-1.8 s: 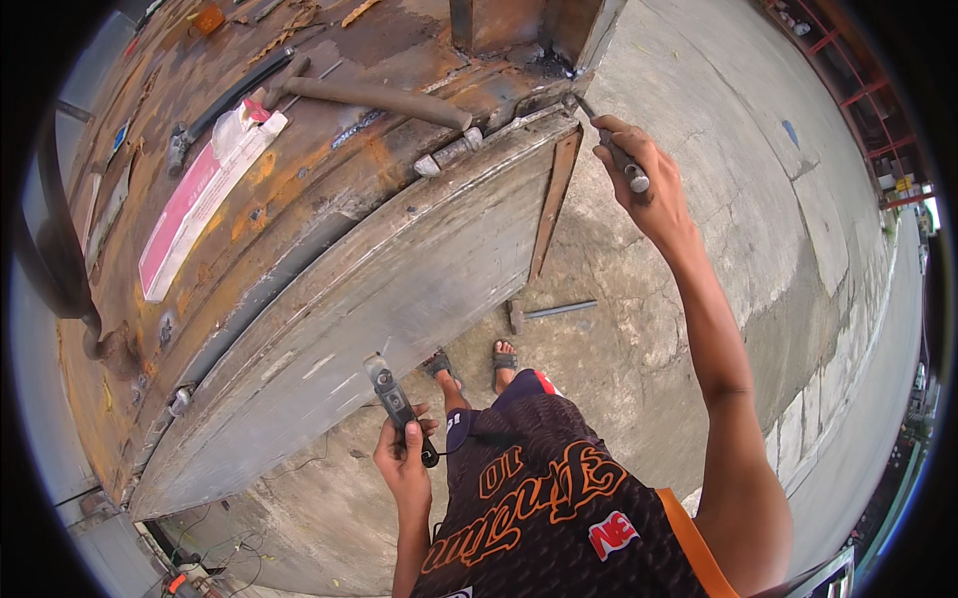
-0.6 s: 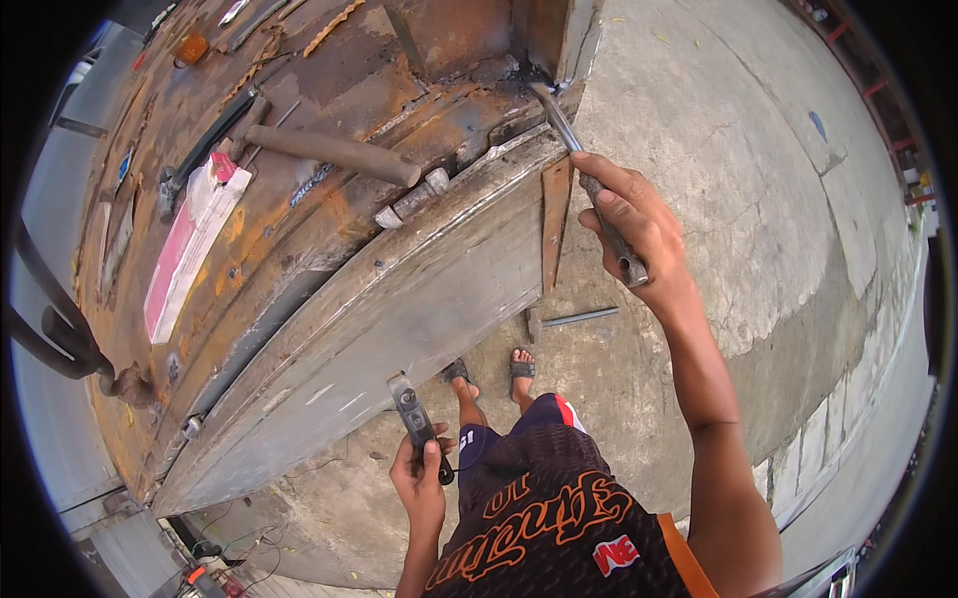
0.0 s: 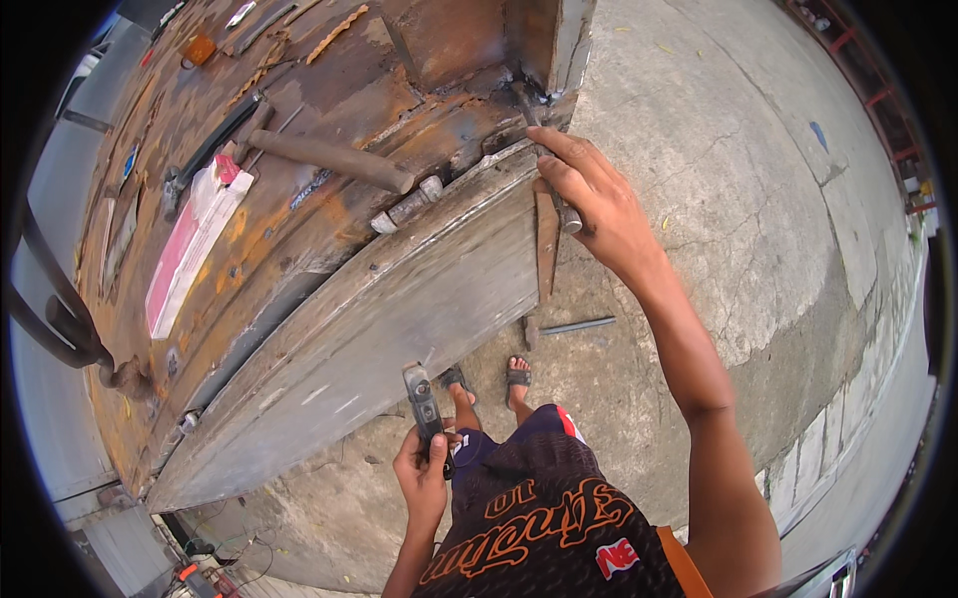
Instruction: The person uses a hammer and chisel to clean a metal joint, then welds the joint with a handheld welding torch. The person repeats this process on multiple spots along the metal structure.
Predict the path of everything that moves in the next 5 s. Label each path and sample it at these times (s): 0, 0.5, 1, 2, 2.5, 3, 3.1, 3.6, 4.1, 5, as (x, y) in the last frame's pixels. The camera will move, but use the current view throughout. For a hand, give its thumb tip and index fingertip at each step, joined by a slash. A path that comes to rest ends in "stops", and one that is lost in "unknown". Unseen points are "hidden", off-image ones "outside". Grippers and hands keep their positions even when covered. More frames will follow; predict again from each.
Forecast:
metal chisel-tipped chipping hammer: (548, 164) (626, 305) (589, 390) (597, 524) outside (718, 499) (707, 375) (587, 356) (533, 199) (530, 175)
black welding electrode holder: (428, 416) (465, 404) (474, 417) (360, 456) (334, 410) (382, 380) (392, 382) (443, 388) (429, 396) (381, 418)
left hand: (440, 434)/(446, 423) (471, 419)/(473, 412) (477, 429)/(478, 420) (366, 475)/(373, 470) (351, 425)/(356, 423) (399, 399)/(399, 397) (409, 402)/(409, 401) (451, 401)/(450, 399) (436, 414)/(431, 413) (392, 440)/(390, 440)
right hand: (553, 195)/(547, 175) (623, 322)/(621, 301) (582, 393)/(586, 382) (575, 507)/(586, 499) unknown

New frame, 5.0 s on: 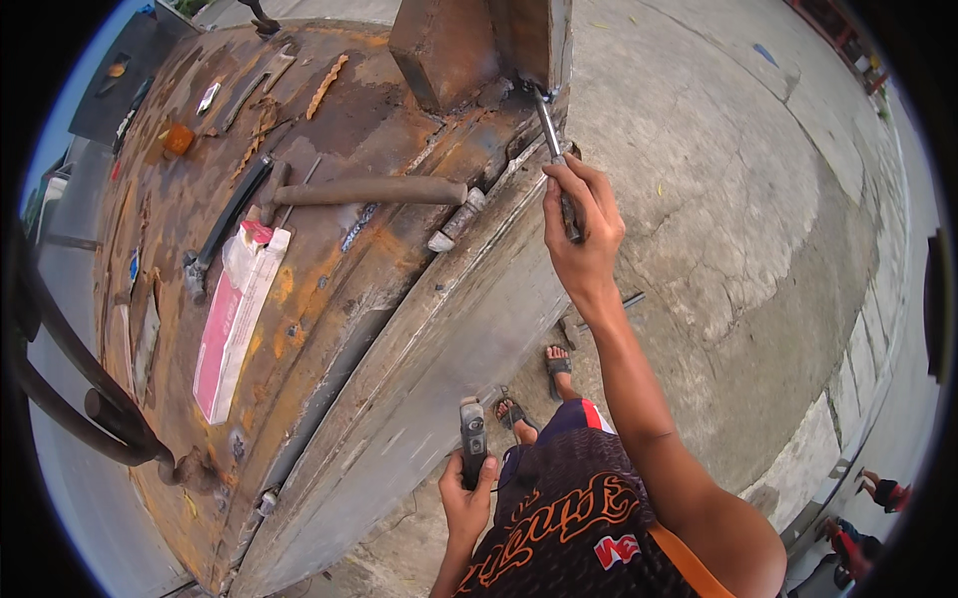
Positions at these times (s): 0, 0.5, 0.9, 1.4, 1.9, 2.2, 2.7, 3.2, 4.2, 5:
metal chisel-tipped chipping hammer: (558, 164) (599, 181) (579, 167) (577, 146) (554, 133) (554, 157) (554, 133) (577, 146) (368, 203) (344, 117)
black welding electrode holder: (473, 440) (476, 429) (481, 416) (485, 412) (487, 417) (480, 420) (492, 412) (497, 411) (435, 426) (523, 367)
left hand: (491, 457)/(487, 458) (496, 441)/(493, 445) (502, 428)/(499, 432) (506, 423)/(503, 429) (508, 428)/(506, 431) (505, 431)/(502, 434) (514, 424)/(509, 428) (517, 422)/(513, 426) (454, 439)/(460, 429) (530, 385)/(536, 355)
right hand: (546, 184)/(549, 159) (585, 199)/(583, 179) (572, 183)/(566, 164) (571, 163)/(568, 152) (559, 157)/(553, 145) (558, 186)/(553, 170) (554, 168)/(552, 148) (572, 151)/(563, 144) (391, 237)/(363, 213) (525, 436)/(537, 398)

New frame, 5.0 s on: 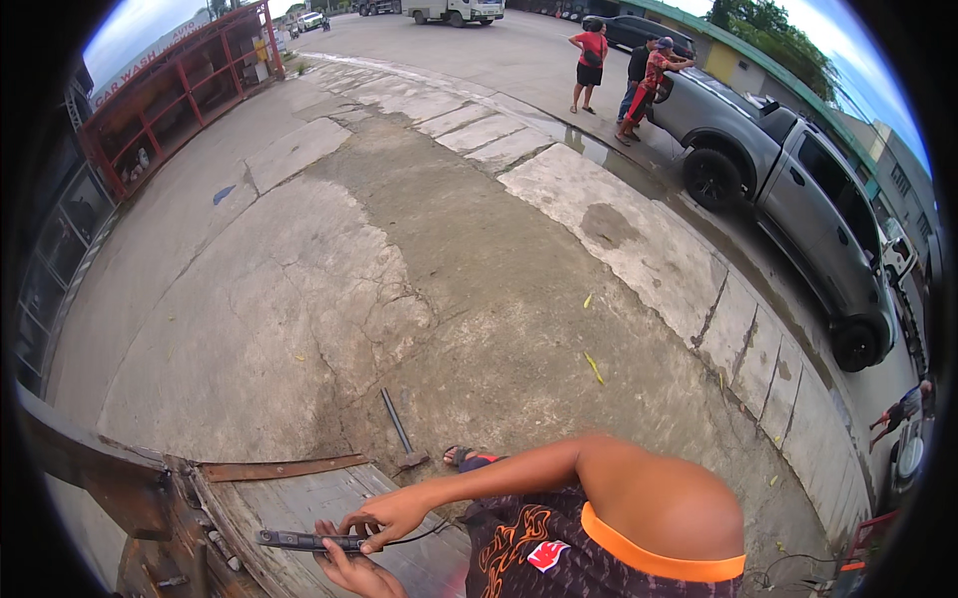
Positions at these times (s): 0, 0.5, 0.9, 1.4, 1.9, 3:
black welding electrode holder: (311, 541) (294, 441) (210, 412) (196, 470) (192, 476) (193, 486)
left hand: (320, 540)/(317, 528) (320, 453)/(306, 444) (257, 419)/(228, 418) (217, 455)/(211, 450) (219, 464)/(207, 461) (224, 474)/(218, 466)
right hand: (365, 549)/(348, 533) (317, 450)/(309, 430) (233, 415)/(219, 399) (219, 460)/(185, 458) (221, 467)/(183, 462) (234, 472)/(188, 468)

